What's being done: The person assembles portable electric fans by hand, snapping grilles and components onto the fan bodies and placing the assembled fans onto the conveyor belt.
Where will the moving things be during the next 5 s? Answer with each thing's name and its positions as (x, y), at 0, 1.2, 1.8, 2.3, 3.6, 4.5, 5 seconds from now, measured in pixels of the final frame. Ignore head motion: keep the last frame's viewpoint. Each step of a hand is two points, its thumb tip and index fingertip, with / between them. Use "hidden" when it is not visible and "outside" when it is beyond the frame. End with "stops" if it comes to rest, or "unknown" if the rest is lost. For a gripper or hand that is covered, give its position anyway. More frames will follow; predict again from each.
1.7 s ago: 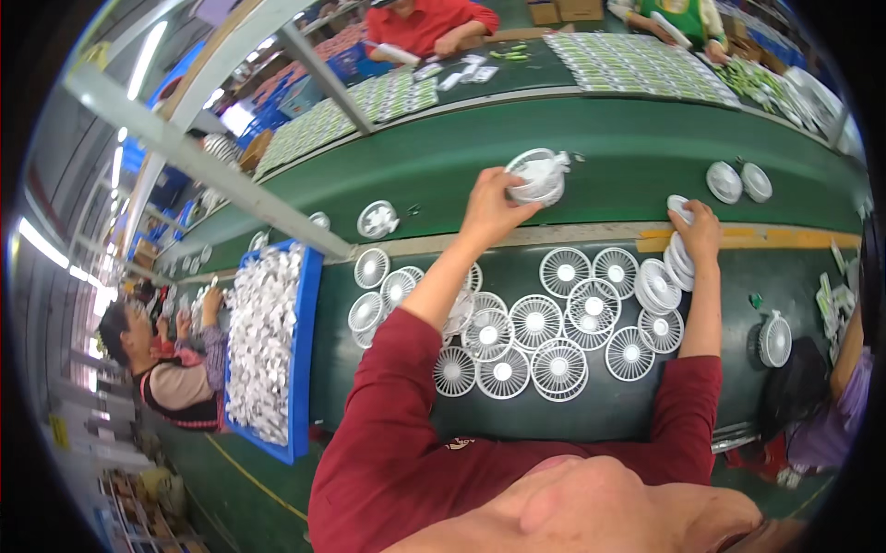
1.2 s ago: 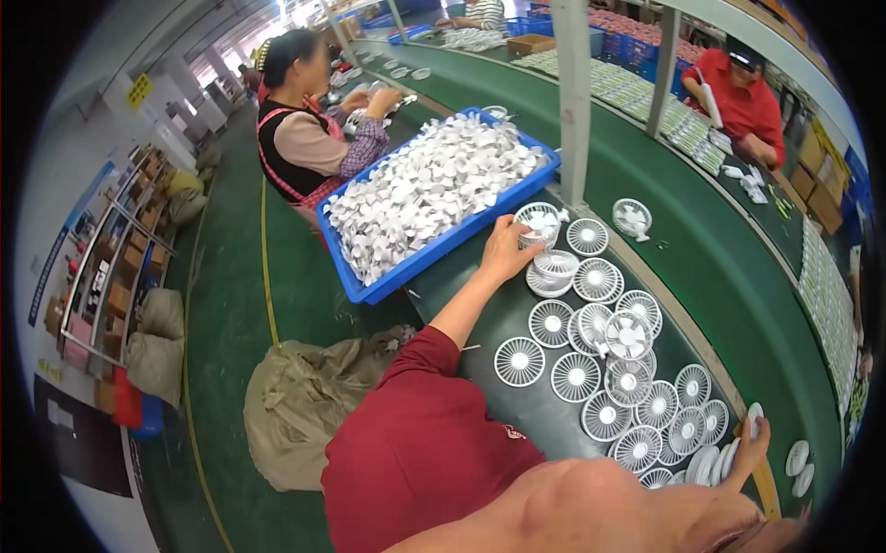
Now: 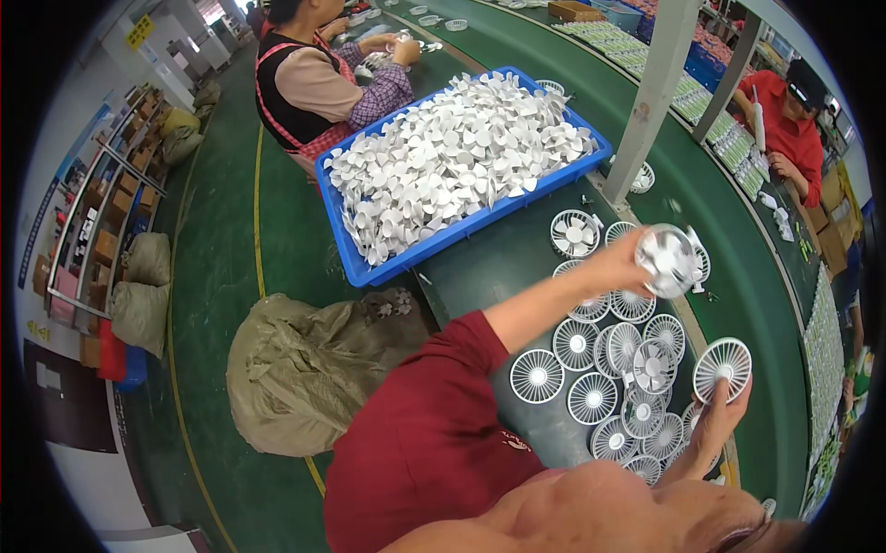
white fan body with blades: (667, 260) (702, 366) (767, 475) stops
white fan body with blades: (698, 263) (698, 263) (704, 305) (723, 314) (711, 395) (717, 397) (718, 380)
round white fan grille: (721, 371) (714, 382) (769, 475) stops
round white fan grille: hidden (725, 502) (748, 493) (733, 482) (721, 406) (727, 403) (724, 384)
left hand: (650, 280)/(660, 235) (698, 346)/(704, 336) (719, 293)/(734, 288) (719, 293)/(719, 287) (720, 362)/(732, 377) (719, 409)/(735, 376) (713, 400)/(724, 360)
right hand: (717, 380)/(733, 360) (684, 378)/(715, 351) (737, 470)/(751, 469) (710, 478)/(721, 481) (693, 424)/(742, 376) (713, 424)/(727, 387) (714, 389)/(711, 369)

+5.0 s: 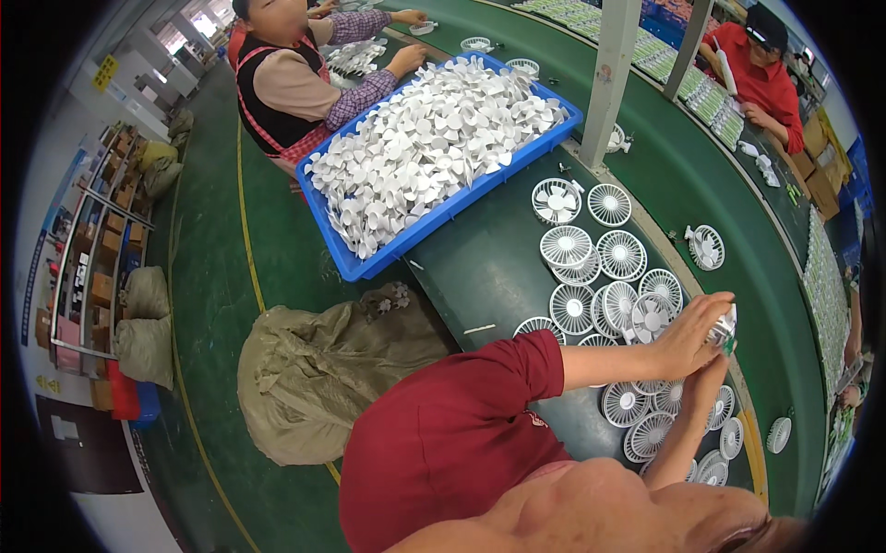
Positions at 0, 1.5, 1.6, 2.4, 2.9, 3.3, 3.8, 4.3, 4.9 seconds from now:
white fan body with blades: (720, 326) (789, 400) stops
white fan body with blades: (706, 247) (735, 290) (739, 292) (734, 304) (727, 340) (718, 333) (728, 352) (729, 360) (743, 338)
round white fan grille: (727, 329) (790, 400) stops
round white fan grille: hidden (737, 434) (738, 437) (750, 441) (742, 368) (727, 337) (736, 356) (736, 363) (752, 340)
left hand: (718, 347)/(724, 306) (721, 294)/(701, 279) (722, 290)/(706, 276) (721, 285)/(731, 267) (726, 324)/(731, 308) (721, 309)/(730, 303) (727, 372)/(743, 334) (727, 386)/(745, 360) (721, 357)/(736, 324)
right hand: (719, 339)/(713, 320) (710, 435)/(729, 429) (710, 440)/(730, 432) (734, 436)/(740, 428) (737, 374)/(757, 358) (711, 361)/(745, 318) (739, 379)/(716, 339) (746, 387)/(731, 340) (690, 376)/(689, 349)

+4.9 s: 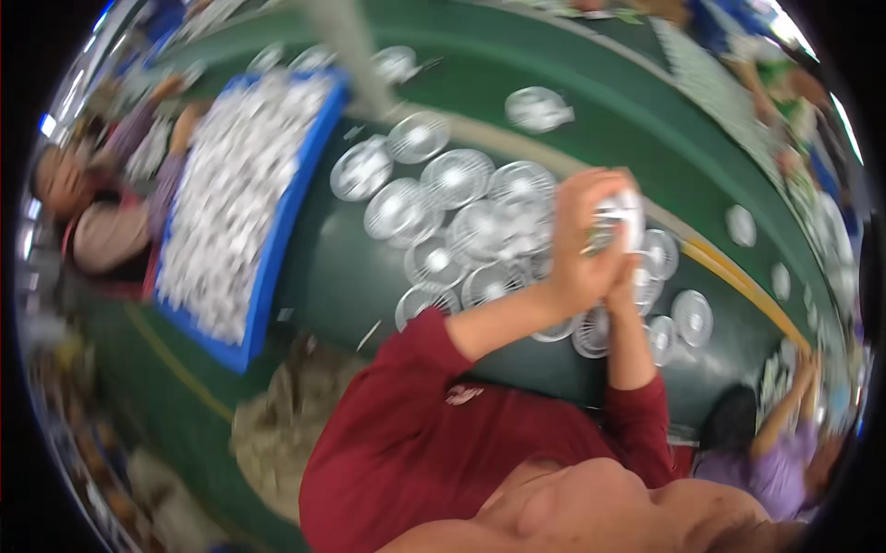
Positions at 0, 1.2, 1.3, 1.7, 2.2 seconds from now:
white fan body with blades: (617, 221) (698, 218) (715, 220) (746, 260) (746, 260)
white fan body with blades: (523, 224) (523, 224) (523, 224) (519, 228) (561, 210)
round white fan grille: (630, 223) (703, 217) (720, 220) (750, 261) (750, 261)
round white fan grille: (638, 283) (638, 283) (638, 283) (642, 280) (642, 253)
left hand: (619, 228)/(615, 186) (552, 175)/(557, 158) (509, 188)/(515, 172) (531, 210)/(534, 199) (555, 231)/(543, 183)
right hand: (605, 251)/(589, 223) (669, 202)/(696, 193) (665, 227)/(693, 211) (620, 294)/(644, 254) (643, 258)/(625, 237)

